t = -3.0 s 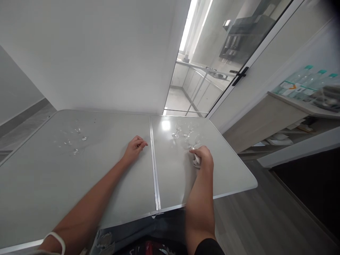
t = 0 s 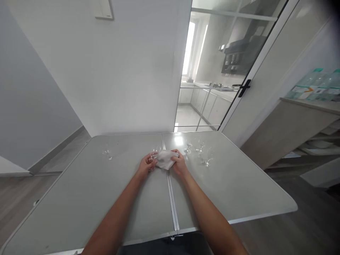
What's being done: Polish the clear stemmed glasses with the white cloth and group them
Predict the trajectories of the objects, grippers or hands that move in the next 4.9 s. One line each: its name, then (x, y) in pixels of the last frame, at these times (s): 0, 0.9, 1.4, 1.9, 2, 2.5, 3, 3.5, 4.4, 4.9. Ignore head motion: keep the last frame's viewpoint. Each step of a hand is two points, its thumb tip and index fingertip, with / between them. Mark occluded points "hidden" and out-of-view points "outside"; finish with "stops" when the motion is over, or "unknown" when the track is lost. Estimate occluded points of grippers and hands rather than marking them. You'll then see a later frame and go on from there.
clear stemmed glass: (154, 156) (149, 152) (160, 159) stops
left hand: (158, 161)/(158, 153) (153, 156)/(151, 148) (159, 164)/(159, 155) (161, 165)/(160, 156) (160, 164)/(160, 155) (161, 165)/(160, 156) (161, 164)/(160, 156) (162, 164)/(160, 156) (161, 164)/(159, 161) (161, 164)/(159, 161)
right hand: (172, 157)/(174, 153) (169, 155)/(167, 154) (167, 159)/(168, 146) (171, 155)/(169, 144) (172, 154)/(168, 144) (173, 153)/(166, 147) stops

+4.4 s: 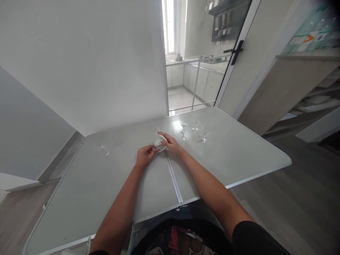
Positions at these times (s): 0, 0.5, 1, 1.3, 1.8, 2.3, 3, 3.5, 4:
white cloth: (160, 143) (160, 143) (161, 140) (157, 143) (159, 139) (157, 142) (155, 137) (160, 136) (156, 139)
clear stemmed glass: (158, 145) (158, 145) (157, 141) (151, 141) (155, 140) (158, 144) (153, 141) (160, 142) (153, 141)
left hand: (158, 150)/(156, 147) (158, 150)/(156, 147) (156, 147)/(155, 146) (151, 144)/(152, 147) (152, 145)/(155, 148) (154, 151)/(156, 154) (158, 149)/(156, 152) (158, 148)/(158, 150) (154, 144)/(155, 148)
right hand: (162, 140)/(158, 134) (162, 140)/(158, 134) (167, 138)/(164, 128) (164, 140)/(157, 133) (170, 132)/(159, 131) (172, 129)/(158, 133) (157, 151)/(152, 148) (169, 131)/(161, 131) (158, 143)/(156, 132)

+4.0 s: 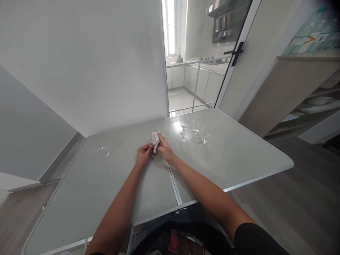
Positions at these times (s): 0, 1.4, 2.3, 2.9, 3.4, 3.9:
white cloth: (155, 141) (155, 150) (155, 148) (154, 151) (154, 149) (155, 146)
clear stemmed glass: (153, 142) (148, 143) stops
left hand: (153, 146)/(155, 150) (147, 144)/(147, 138) (146, 146)/(142, 138) stops
right hand: (157, 145)/(156, 133) (155, 151)/(160, 147) stops

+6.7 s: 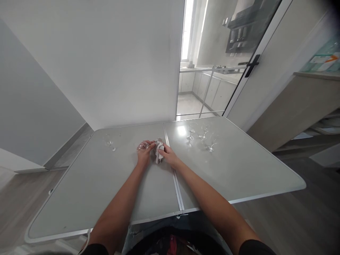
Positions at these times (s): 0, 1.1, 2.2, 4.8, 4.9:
white cloth: (159, 151) (163, 157) (192, 156) hidden (169, 153)
clear stemmed glass: (145, 147) (148, 146) (193, 139) (193, 144) (193, 144)
left hand: (155, 144)/(151, 143) (155, 144)/(152, 144) (163, 147)/(162, 145) (117, 143)/(107, 142) (122, 141)/(113, 139)
right hand: (160, 150)/(157, 142) (163, 147)/(164, 154) (193, 148)/(194, 145) unknown

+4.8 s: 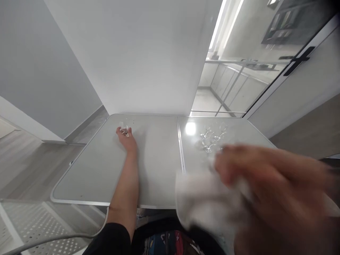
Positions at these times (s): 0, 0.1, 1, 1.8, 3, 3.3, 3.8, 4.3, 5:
white cloth: hidden (186, 147) (181, 142) (176, 143) (181, 144) (174, 143) (173, 143) (178, 144) (185, 137)
clear stemmed glass: (125, 130) (130, 129) (167, 137) (169, 142) (174, 142) (172, 143) (170, 143) (173, 142) (173, 139)
left hand: (130, 128)/(121, 126) (136, 128)/(126, 124) (167, 142)/(163, 133) (169, 148)/(167, 138) (171, 147)/(169, 139) (171, 148)/(169, 140) (171, 148)/(169, 140) (171, 148)/(170, 140) (169, 143)/(169, 135)

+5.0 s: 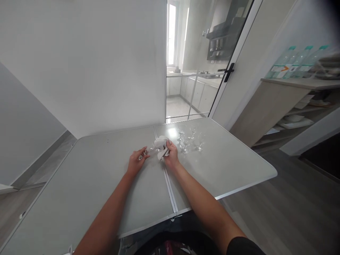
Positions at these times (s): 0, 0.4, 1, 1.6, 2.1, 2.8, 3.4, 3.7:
white cloth: (161, 147) (158, 149) (157, 151) (155, 154) (154, 154) (154, 155) (152, 146) (152, 152)
left hand: (149, 155)/(147, 147) (148, 155)/(147, 147) (150, 156)/(150, 159) (152, 160)/(150, 165) (149, 156)/(148, 155) (148, 153)/(144, 151) (149, 158)/(146, 162) (152, 159)/(150, 157)

